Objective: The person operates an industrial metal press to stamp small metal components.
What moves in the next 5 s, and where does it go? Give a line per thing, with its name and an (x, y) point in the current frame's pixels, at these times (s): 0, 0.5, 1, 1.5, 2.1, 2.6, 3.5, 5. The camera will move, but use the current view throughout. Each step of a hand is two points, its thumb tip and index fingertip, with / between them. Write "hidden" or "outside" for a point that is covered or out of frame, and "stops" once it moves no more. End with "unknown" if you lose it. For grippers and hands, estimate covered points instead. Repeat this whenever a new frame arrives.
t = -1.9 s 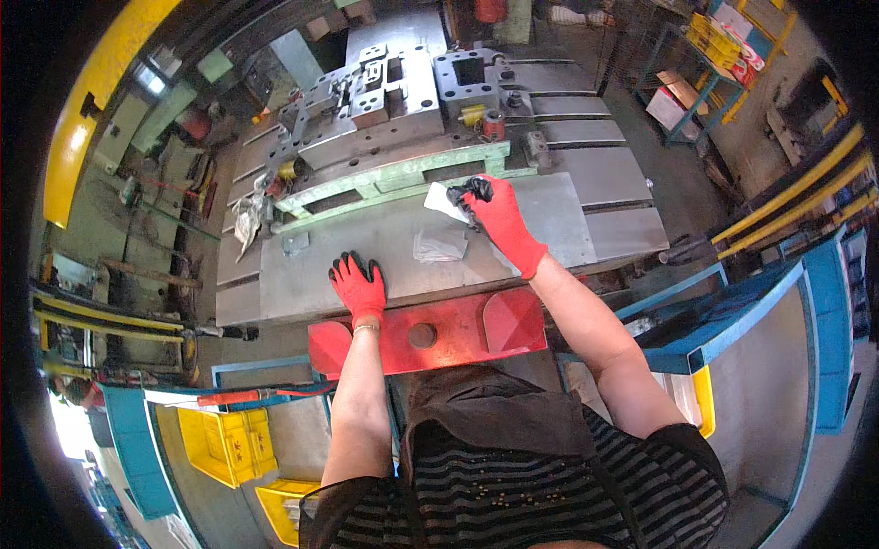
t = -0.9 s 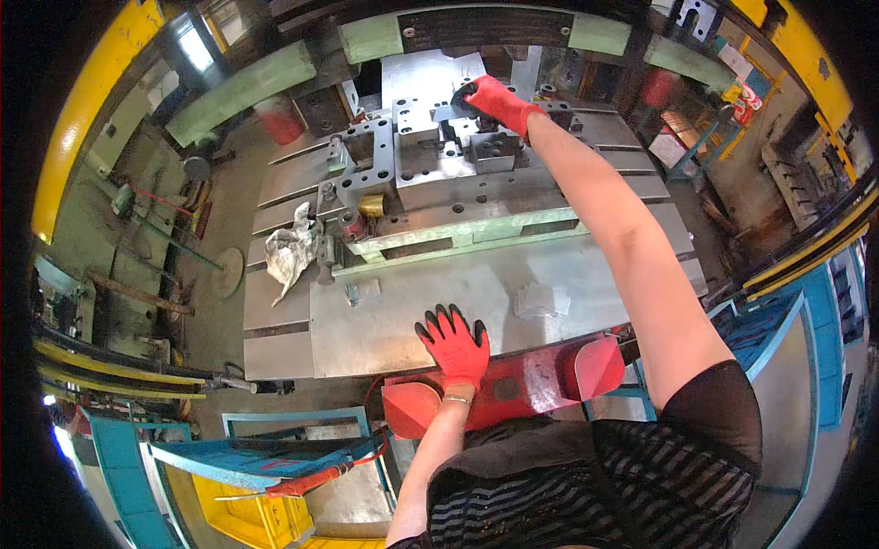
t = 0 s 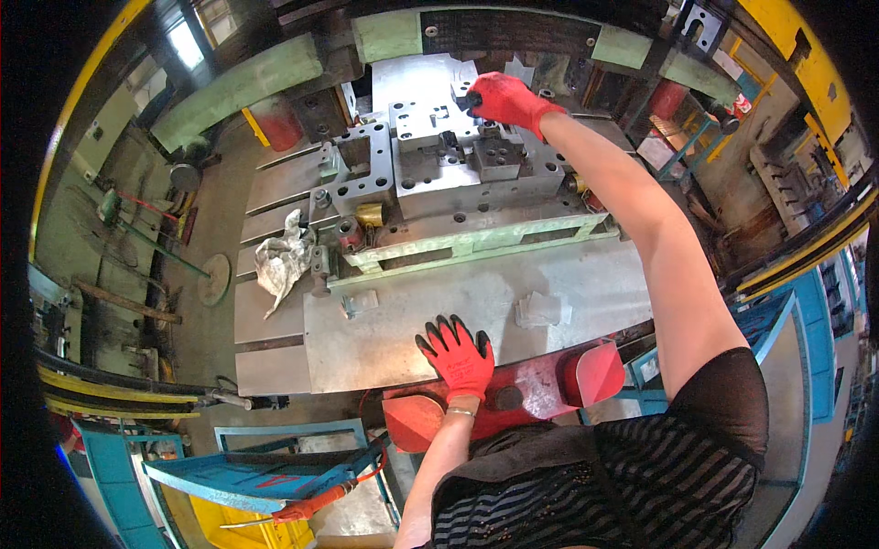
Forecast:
flat metal blank: hidden hidden hidden hidden hidden hidden (532, 297) (553, 280)
left hand: (482, 337)/(454, 319) (483, 337)/(455, 319) (452, 359)/(427, 339) (382, 429)/(374, 416) (371, 406)/(367, 391) (371, 414)/(369, 400) (354, 419)/(343, 410) (379, 339)/(360, 330)
right hand: (470, 115)/(471, 102) (473, 130)/(478, 119) (600, 260)/(606, 236) (579, 374)/(582, 356) (573, 373)/(575, 355) (577, 375)/(581, 356) (549, 298)/(549, 285) (564, 283)/(557, 277)

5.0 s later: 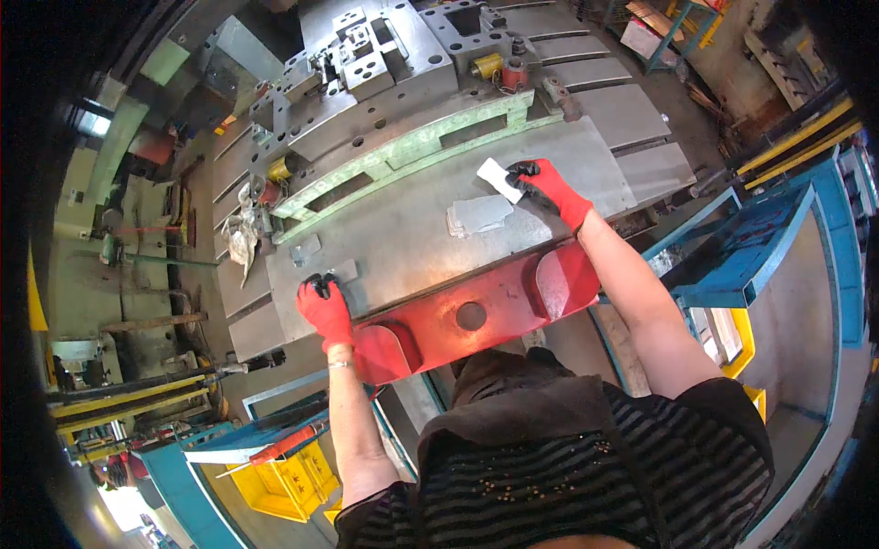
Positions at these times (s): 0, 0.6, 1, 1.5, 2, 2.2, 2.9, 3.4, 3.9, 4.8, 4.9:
flat metal blank: (500, 180) (426, 264) (391, 287) (403, 289) (463, 331) (462, 336) (374, 202) (346, 28) (312, 171) (356, 323) (352, 326)
left hand: (332, 279)/(314, 275) (395, 257)/(403, 253) (368, 282)/(378, 291) (397, 297)/(383, 282) (447, 329)/(438, 302) (441, 328)/(443, 307) (360, 301)/(356, 289) (327, 324)/(329, 320) (323, 317)/(327, 307) (372, 332)/(329, 297) (366, 333)/(332, 303)
right hand: (513, 181)/(505, 176) (438, 250)/(430, 239) (412, 287)/(390, 256) (431, 304)/(419, 294) (484, 319)/(465, 344) (481, 325)/(464, 352) (417, 214)/(384, 176) (365, 50)/(352, 33) (340, 174)/(316, 142) (367, 320)/(368, 319) (361, 317)/(367, 329)

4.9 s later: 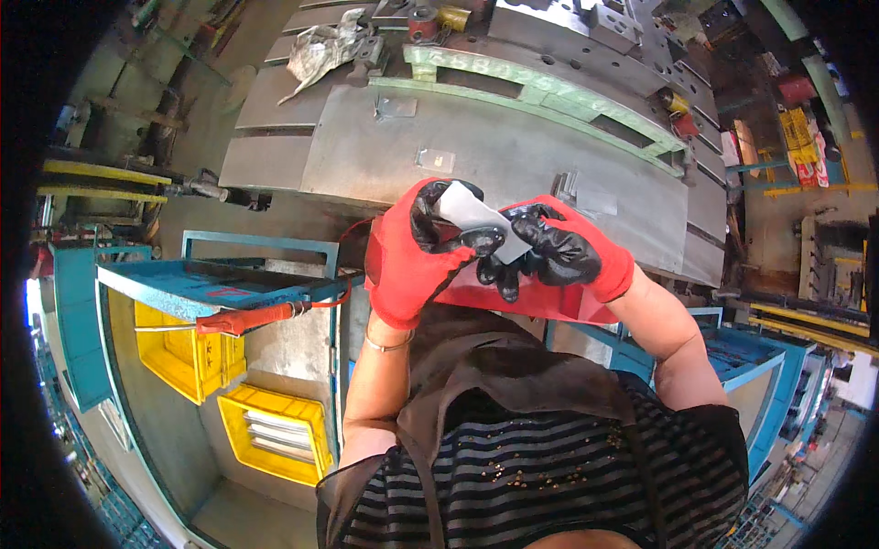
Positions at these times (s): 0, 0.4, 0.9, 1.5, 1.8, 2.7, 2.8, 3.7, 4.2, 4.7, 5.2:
flat metal blank: (481, 222) (484, 217) (476, 221) (479, 212) (479, 210) (483, 198) (479, 178) (455, 186) (616, 24) outside hidden
left hand: (483, 239)/(465, 183) (449, 206)/(450, 190) (456, 233)/(453, 196) (457, 232)/(452, 175) (450, 226)/(450, 178) (448, 162)/(457, 155) (452, 178)/(459, 172) (467, 216)/(467, 202) (395, 209)/(408, 205) (370, 213)/(380, 210) (391, 207)/(399, 203)
right hand: (522, 223)/(494, 236) (515, 207)/(478, 241) (523, 201)/(486, 237) (529, 192)/(486, 222) (520, 198)/(486, 228) (510, 221)/(490, 200) (508, 224)/(503, 171) (488, 234)/(483, 170) (610, 51)/(610, 4) outside outside

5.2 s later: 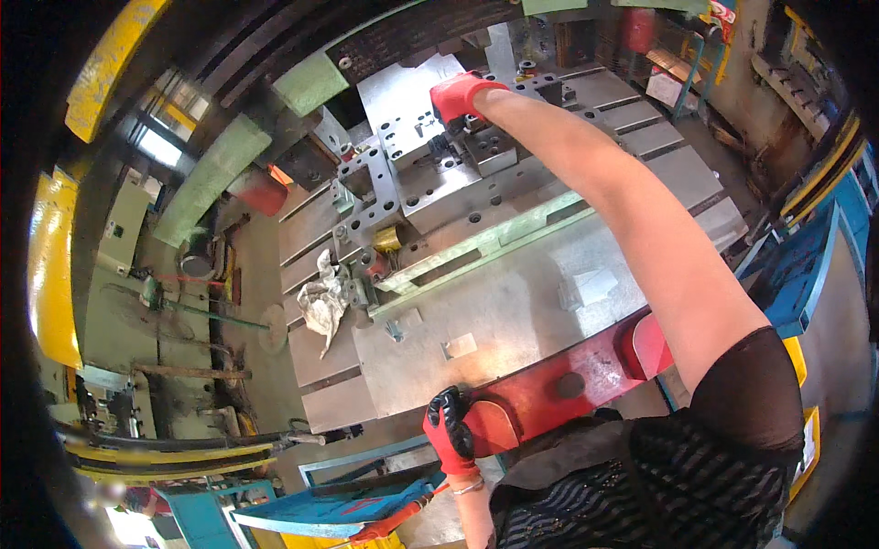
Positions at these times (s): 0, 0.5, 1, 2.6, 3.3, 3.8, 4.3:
left hand: (445, 404)/(451, 395) (446, 442)/(437, 436) (459, 431)/(451, 420) (438, 438)/(434, 431) (425, 142)/(405, 139) (427, 336)/(409, 325) (445, 353)/(422, 352)
right hand: (447, 122)/(438, 112) (577, 160)/(574, 129) (659, 315)/(657, 309) (647, 327)/(647, 315) (670, 350)/(674, 340) (684, 324)/(686, 316) (687, 313)/(688, 302)

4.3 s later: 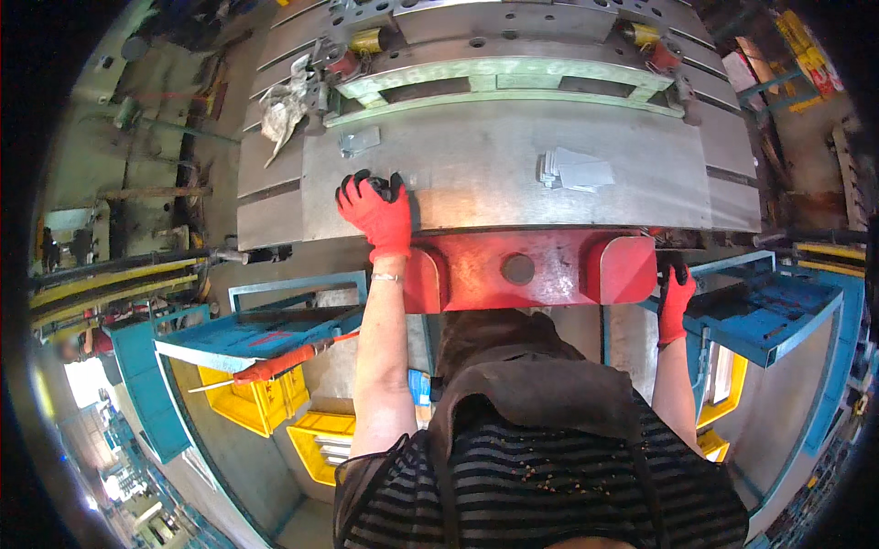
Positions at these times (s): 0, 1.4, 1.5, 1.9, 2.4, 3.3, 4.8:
flat metal blank: hidden (582, 208) (583, 215) (574, 216) (542, 226) (417, 240) (427, 182)
left hand: (397, 183)/(371, 174) (550, 225)/(552, 214) (560, 227)/(566, 226) (546, 231)/(552, 228) (510, 240)/(514, 228) (414, 259)/(393, 228) (432, 208)/(397, 136)
right hand: (667, 266)/(672, 257) (616, 208)/(618, 211) (617, 212)/(618, 214) (610, 207)/(606, 210) (589, 209)/(583, 218) (459, 224)/(459, 228) (464, 189)/(445, 184)

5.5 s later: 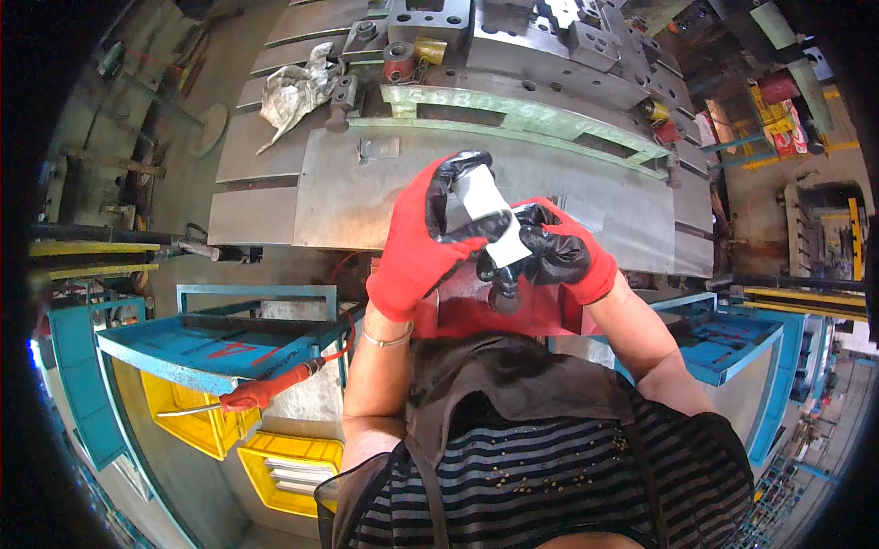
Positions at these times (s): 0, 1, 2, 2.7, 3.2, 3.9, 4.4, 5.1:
flat metal blank: (493, 217) (491, 274) (484, 273) (506, 245) (563, 81) outside outside hidden
left hand: (495, 223)/(478, 161) (486, 239)/(467, 210) (460, 241)/(460, 245) (492, 259)/(490, 200) (447, 222)/(447, 192) (370, 255)/(374, 241) (367, 256)/(370, 242) (508, 209)/(508, 197)
right hand: (523, 235)/(496, 219) (517, 279)/(490, 266) (499, 286)/(470, 271) (528, 243)/(499, 251) (583, 116)/(583, 76) (562, 8)/outside (571, 21)/outside (583, 297)/(582, 293)

